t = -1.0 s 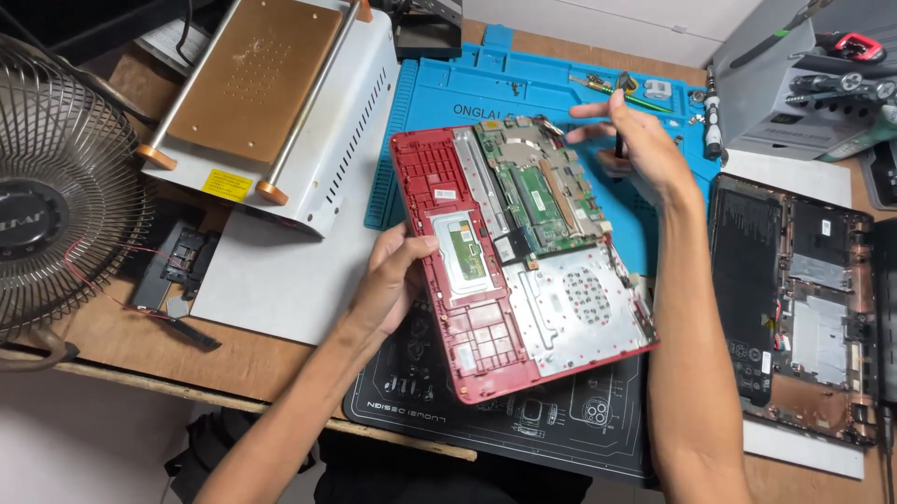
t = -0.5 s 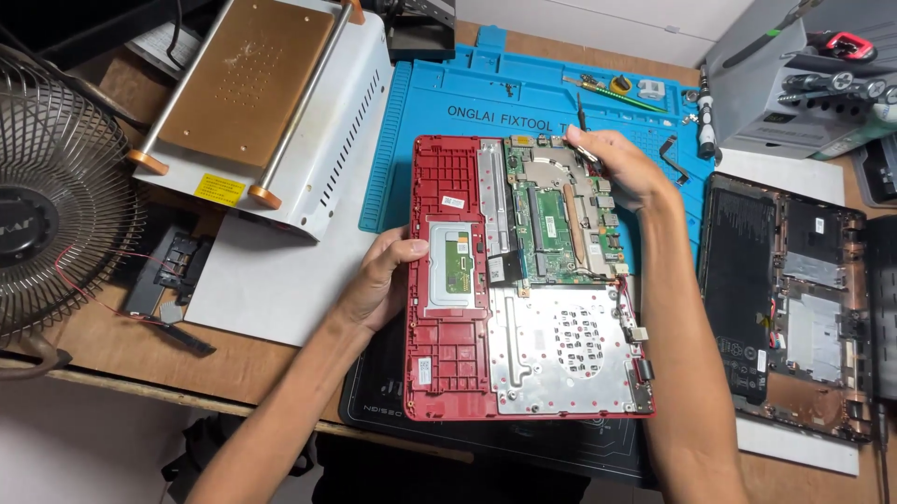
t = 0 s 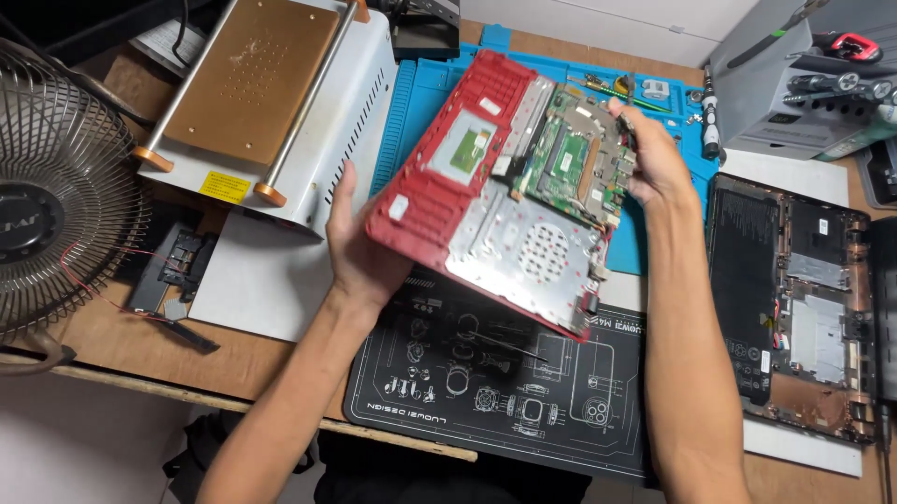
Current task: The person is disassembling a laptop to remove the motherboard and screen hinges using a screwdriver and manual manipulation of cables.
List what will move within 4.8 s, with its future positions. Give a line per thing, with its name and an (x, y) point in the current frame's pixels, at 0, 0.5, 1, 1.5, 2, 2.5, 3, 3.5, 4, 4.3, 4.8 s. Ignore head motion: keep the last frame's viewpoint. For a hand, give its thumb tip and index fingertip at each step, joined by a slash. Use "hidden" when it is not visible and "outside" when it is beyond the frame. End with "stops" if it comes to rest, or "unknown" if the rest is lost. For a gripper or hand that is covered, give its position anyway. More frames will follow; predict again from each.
red laptop chassis with motherboard: (505, 193) (519, 145) (519, 167) (521, 170) (521, 173) (520, 165) stops
thin black pry tool: (605, 153) (624, 183) (644, 215) (640, 221) (636, 222) (626, 220) (552, 253) (482, 285) stops
left hand: (361, 161)/(425, 163) (413, 113)/(408, 105) (434, 99)/(414, 87) (447, 112)/(422, 62) (451, 135)/(441, 80) (449, 171)/(452, 156) (454, 225)/(462, 205) (452, 214)/(454, 208) (464, 203)/(464, 193) (470, 206)/(472, 200) (468, 210)/(478, 215)
right hand: (604, 101)/(607, 128) (661, 120)/(673, 156) (628, 197)/(651, 239) (624, 206)/(643, 233) (622, 205)/(644, 231) (607, 209)/(622, 204) (493, 291)/(484, 282) (507, 269)/(507, 265) (522, 212)/(518, 202) (522, 204)/(514, 190) (507, 218)/(493, 197)

